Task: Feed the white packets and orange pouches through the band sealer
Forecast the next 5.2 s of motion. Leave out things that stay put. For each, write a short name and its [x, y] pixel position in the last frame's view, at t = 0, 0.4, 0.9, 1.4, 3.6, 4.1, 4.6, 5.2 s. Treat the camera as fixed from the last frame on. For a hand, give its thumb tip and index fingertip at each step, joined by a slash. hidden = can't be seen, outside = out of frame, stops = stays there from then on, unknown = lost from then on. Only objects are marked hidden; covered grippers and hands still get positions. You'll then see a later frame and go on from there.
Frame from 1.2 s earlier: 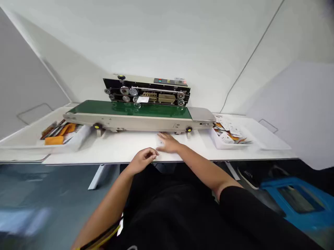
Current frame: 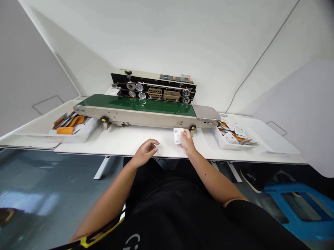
white packet: [178, 135] [173, 129] [189, 98] [183, 99] [123, 86] [123, 86] hidden hidden
right hand: [181, 130]/[181, 132] [176, 131]/[175, 124] [191, 100]/[192, 98] [185, 100]/[187, 99] [176, 137]/[172, 136] [234, 113]/[234, 108] [226, 131]/[223, 118] unknown

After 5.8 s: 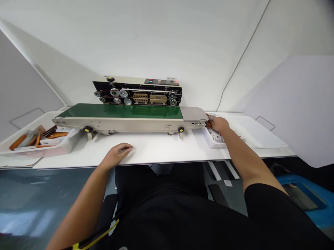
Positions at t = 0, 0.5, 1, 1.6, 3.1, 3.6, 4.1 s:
bunch of white packets and orange pouches: [215, 125] [221, 113] [225, 103] [152, 148] [144, 147] stops
white packet: hidden hidden hidden hidden [184, 101] [172, 104] [158, 103]
left hand: [133, 149]/[133, 149] [133, 149]/[132, 149] [133, 147]/[133, 148] [149, 153]/[150, 142] [147, 154]/[149, 141] [147, 153]/[148, 142] [148, 150]/[147, 140]
right hand: [210, 122]/[210, 119] [221, 114]/[223, 115] [225, 110]/[230, 102] [161, 151]/[151, 144] [184, 104]/[184, 104] [175, 100]/[177, 103] [148, 160]/[145, 149]

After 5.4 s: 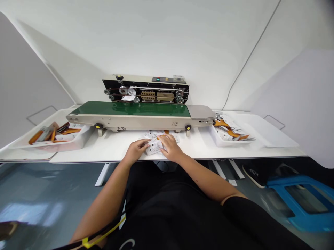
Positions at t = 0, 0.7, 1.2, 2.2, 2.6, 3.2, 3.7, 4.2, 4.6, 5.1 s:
white packet: [154, 147] [152, 146] [163, 114] [93, 97] stops
white packet: hidden hidden hidden hidden [148, 144] [143, 145] [147, 146] [143, 143] [162, 111] [177, 101]
left hand: [150, 145]/[151, 141] [148, 146]/[144, 146] [147, 143]/[146, 137] [151, 148]/[152, 140] [152, 146]/[153, 141] [141, 143]/[144, 141] [146, 146]/[145, 143] [144, 145]/[141, 144] [147, 149]/[148, 144] [148, 148]/[150, 144]
right hand: [160, 148]/[157, 136] [157, 148]/[155, 143] [175, 117]/[175, 116] [173, 117]/[171, 112] [153, 150]/[154, 139] [152, 152]/[151, 142] [157, 146]/[154, 140] [154, 149]/[154, 142] [172, 118]/[171, 116] [184, 105]/[183, 103]

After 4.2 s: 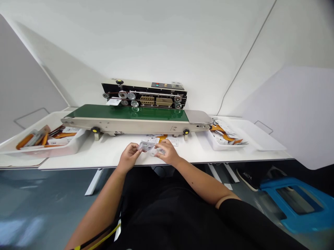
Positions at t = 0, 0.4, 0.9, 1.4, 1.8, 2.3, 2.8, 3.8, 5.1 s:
white packet: [148, 147] [168, 116] [178, 106] [158, 108] [158, 108] [158, 108] [158, 108] [158, 108] hidden
white packet: hidden hidden hidden hidden hidden [161, 150] [158, 150] [155, 150] [177, 106]
left hand: [143, 150]/[140, 149] [147, 153]/[147, 149] [148, 153]/[149, 149] [150, 151]/[152, 143] [153, 151]/[152, 141] [150, 149]/[150, 145] [148, 154]/[151, 147] [145, 149]/[142, 145] [144, 150]/[145, 147]
right hand: [153, 153]/[153, 146] [171, 122]/[170, 120] [182, 110]/[182, 109] [163, 136]/[160, 131] [152, 155]/[150, 147] [153, 155]/[151, 147] [153, 154]/[152, 146] [151, 151]/[147, 144] [177, 108]/[177, 106]

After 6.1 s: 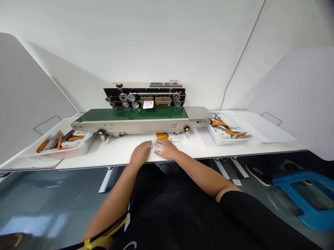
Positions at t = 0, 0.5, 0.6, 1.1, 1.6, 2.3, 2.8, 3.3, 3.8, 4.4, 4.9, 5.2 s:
white packet: [154, 146] [152, 145] [152, 145] [153, 146] [152, 145] [146, 143] [152, 150] [154, 147] [150, 143] [184, 100] [167, 102] [167, 102]
left hand: [151, 148]/[153, 142] [150, 147]/[151, 142] [151, 148]/[151, 142] [151, 148]/[151, 144] [149, 148]/[150, 145] [140, 145]/[142, 144] [147, 148]/[148, 147] [148, 150]/[148, 146] [144, 147]/[142, 148] [144, 147]/[144, 148] [147, 145]/[148, 144] [154, 141]/[153, 136]
right hand: [154, 152]/[153, 144] [155, 152]/[153, 143] [155, 152]/[153, 143] [155, 151]/[154, 143] [157, 149]/[155, 140] [152, 146]/[152, 140] [151, 145]/[153, 148] [156, 142]/[153, 140] [151, 149]/[152, 146] [186, 104]/[186, 102] [185, 103]/[183, 100] [167, 137]/[162, 136]

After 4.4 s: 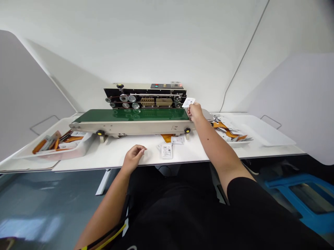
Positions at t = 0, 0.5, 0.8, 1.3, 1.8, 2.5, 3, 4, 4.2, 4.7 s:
white packet: [188, 103] [171, 105] [171, 105] [171, 105] [171, 105] [171, 105] [171, 105] hidden hidden hidden
white packet: hidden hidden hidden hidden [159, 141] [158, 139] [160, 137] [192, 103] [185, 104] [170, 106]
left hand: [144, 149]/[145, 150] [148, 147]/[149, 145] [154, 143]/[153, 137] [160, 138]/[158, 134] [156, 145]/[157, 139] [153, 138]/[155, 137] [155, 138]/[155, 134] [156, 141]/[155, 136] [156, 141]/[156, 136] [160, 148]/[163, 138]
right hand: [187, 106]/[188, 104] [186, 106]/[185, 102] [168, 139]/[163, 138] [161, 149]/[160, 140] [163, 147]/[162, 140] [165, 144]/[162, 140] [167, 141]/[166, 130] [192, 107]/[193, 105] [186, 108]/[187, 105] [171, 125]/[168, 122]

